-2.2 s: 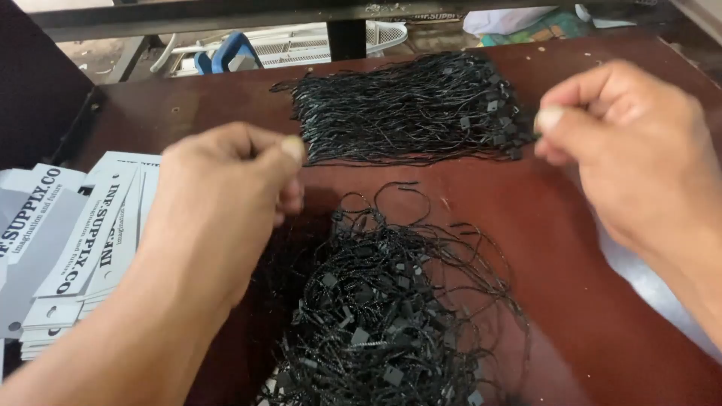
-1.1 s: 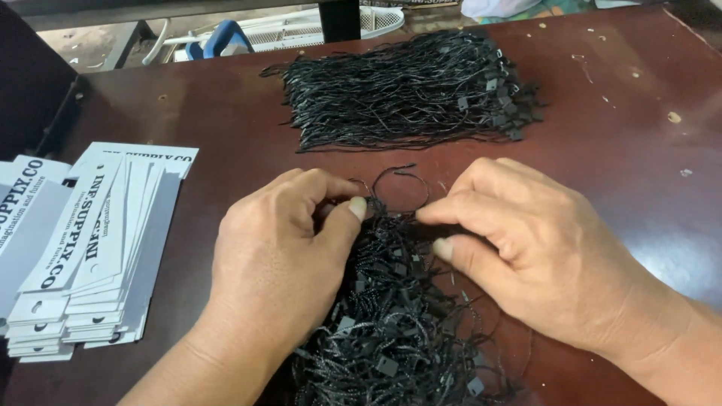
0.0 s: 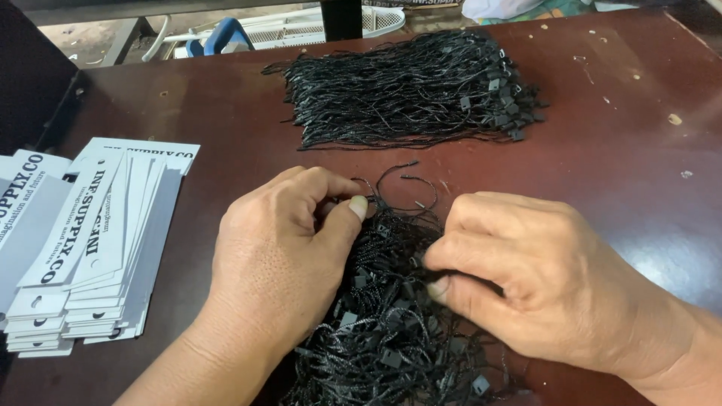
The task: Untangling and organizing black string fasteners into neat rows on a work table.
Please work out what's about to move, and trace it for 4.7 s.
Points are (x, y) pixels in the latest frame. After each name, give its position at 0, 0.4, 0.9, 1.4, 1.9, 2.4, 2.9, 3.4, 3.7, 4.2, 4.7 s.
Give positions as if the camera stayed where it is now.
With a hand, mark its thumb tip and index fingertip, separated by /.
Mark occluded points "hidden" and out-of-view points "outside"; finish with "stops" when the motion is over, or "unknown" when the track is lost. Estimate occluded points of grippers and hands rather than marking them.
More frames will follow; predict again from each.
black string fastener: hidden (432, 297) (444, 277) (464, 236) (470, 228) (483, 192) (495, 184) (491, 164) (496, 153) (447, 146) (416, 142)
left hand: (355, 202)/(361, 202) (353, 204)/(359, 203) (354, 203)/(361, 200) (350, 179)/(357, 181) (483, 245)/(471, 218) (457, 222)/(437, 253) (450, 245)/(427, 266) (427, 210)/(422, 233) (411, 203)/(396, 228) (326, 171)/(324, 202) (305, 145)/(306, 154)
right hand: (423, 278)/(436, 272) (426, 277)/(430, 255) (454, 243)/(462, 240) (478, 215)/(479, 198) (480, 219)/(474, 222) (520, 160)/(511, 156) (563, 135)/(556, 124) (576, 129)/(573, 116) (608, 112)/(592, 111) (571, 109)/(559, 114) (520, 115)/(519, 116)

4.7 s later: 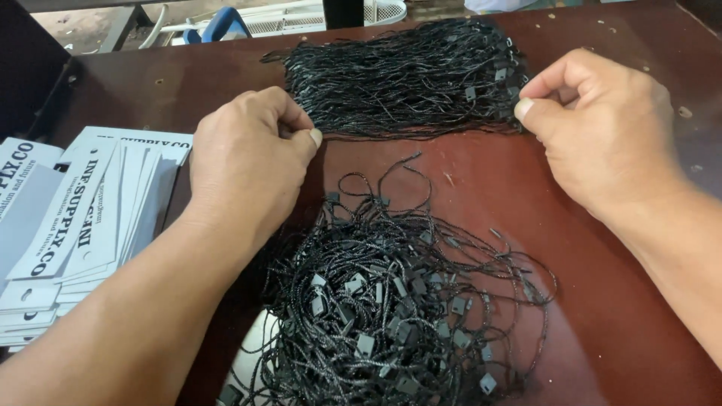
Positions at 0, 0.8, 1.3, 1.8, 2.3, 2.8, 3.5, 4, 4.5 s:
black string fastener: hidden hidden hidden (431, 268) (468, 232) (497, 182) (427, 133) (427, 134) hidden
left hand: (306, 133)/(307, 143) (400, 238)/(373, 256) (383, 219)/(364, 239) (397, 254)/(378, 257) (514, 263)/(487, 171) (424, 219)/(419, 253) (308, 142)/(314, 157) (310, 143)/(310, 153) (366, 156)/(379, 184)
right hand: (527, 104)/(526, 106) (443, 243)/(461, 251) (458, 225)/(473, 242) (434, 283)/(434, 272) (477, 233)/(479, 217) (535, 156)/(536, 153) (550, 108)/(540, 118) (548, 114)/(537, 115) (469, 337)/(452, 299)

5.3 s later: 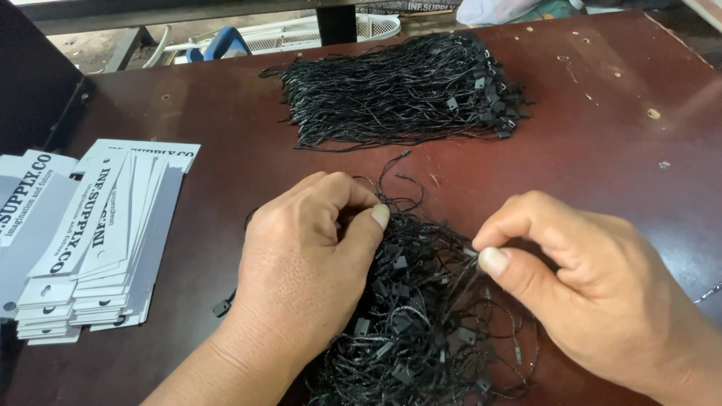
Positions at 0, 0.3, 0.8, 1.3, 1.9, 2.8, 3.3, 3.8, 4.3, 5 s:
black string fastener: (460, 276) (471, 267) (487, 255) (492, 168) (426, 133) (416, 140) (416, 141) hidden hidden hidden
left hand: (375, 211)/(374, 222) (376, 209)/(373, 222) (390, 210)/(391, 217) (475, 211)/(462, 254) (328, 127)/(327, 142) (308, 144)/(304, 160) (319, 146)/(303, 157) (349, 145)/(344, 168) (380, 198)/(363, 218) (378, 199)/(362, 216)
right hand: (488, 254)/(488, 253) (497, 251)/(485, 240) (510, 218)/(500, 213) (520, 123)/(539, 96) (512, 121)/(514, 111) (530, 115)/(518, 115) (519, 115)/(515, 120) (477, 178)/(476, 167) (465, 235)/(474, 239) (453, 239)/(475, 251)

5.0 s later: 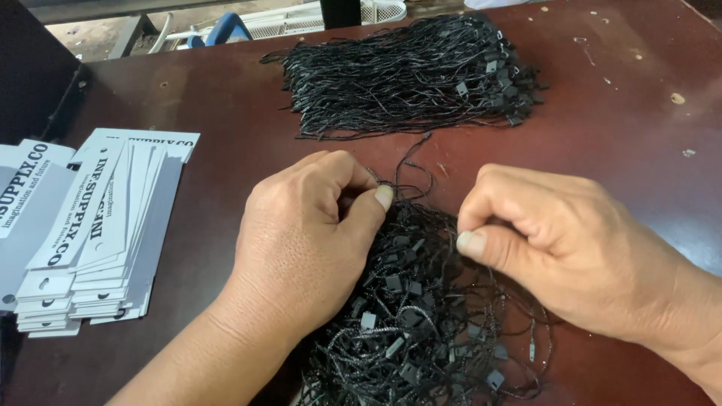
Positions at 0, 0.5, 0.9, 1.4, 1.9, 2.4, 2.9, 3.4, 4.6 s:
black string fastener: (449, 250) (455, 224) (499, 199) (543, 151) (507, 192) (502, 249) (513, 226) (491, 215) (496, 197)
left hand: (381, 191)/(364, 208) (397, 195)/(367, 216) (391, 202)/(358, 222) (547, 208)/(531, 269) (457, 269)/(465, 272) (409, 192)/(415, 180) (417, 215)/(396, 204) (444, 211)/(412, 203) (404, 182)/(400, 214)
right hand: (459, 233)/(483, 246) (484, 211)/(480, 214) (566, 162)/(569, 128) (592, 68)/(625, 48) (599, 138)/(590, 137) (532, 224)/(517, 225) (545, 194)/(549, 176) (528, 182)/(529, 167) (601, 119)/(583, 137)

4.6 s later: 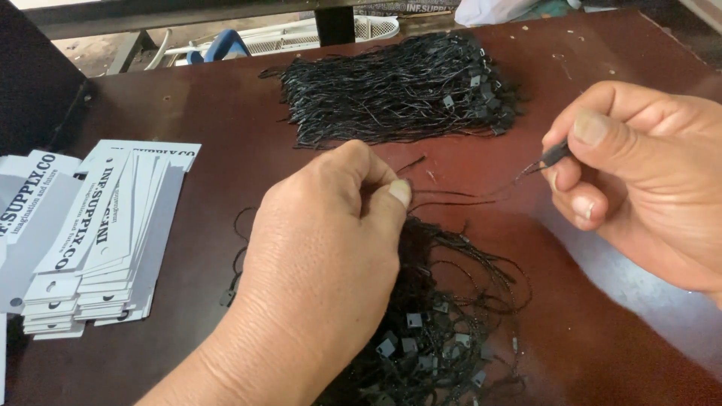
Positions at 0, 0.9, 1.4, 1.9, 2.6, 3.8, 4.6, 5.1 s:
black string fastener: (479, 198) (504, 176) (509, 183) (494, 190) (517, 168) (415, 140) (403, 143) (401, 143)
left hand: (395, 185)/(391, 215) (504, 200)/(490, 218) (516, 173)/(509, 176) (486, 167)/(495, 187) (525, 186)/(509, 221) (303, 147)/(307, 163) (307, 141)/(305, 152) (308, 140)/(305, 153)
right hand: (572, 127)/(558, 144) (513, 165)/(513, 175) (527, 174)/(515, 192) (489, 176)/(496, 210) (532, 141)/(518, 142) (523, 131)/(520, 136) (493, 153)/(477, 156) (499, 140)/(495, 152)

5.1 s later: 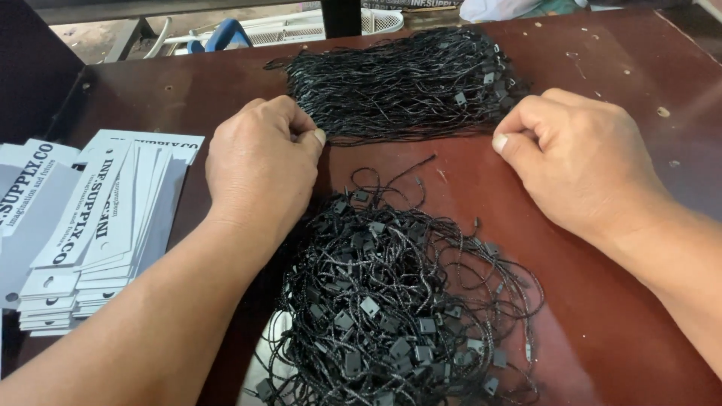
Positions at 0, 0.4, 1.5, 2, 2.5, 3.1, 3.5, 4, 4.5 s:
left hand: (314, 133)/(310, 147) (304, 125)/(305, 124) (346, 94)/(356, 93) (436, 225)/(426, 229) (434, 221)/(422, 229) (442, 217)/(431, 207) (445, 228)/(421, 231) (438, 219)/(426, 208) (401, 217)/(423, 210)
right hand: (511, 138)/(506, 151) (488, 182)/(481, 182) (507, 237)/(488, 218) (486, 255)/(494, 265) (483, 239)/(484, 244) (523, 238)/(524, 239) (507, 225)/(497, 225) (516, 226)/(527, 235) (527, 217)/(516, 202)

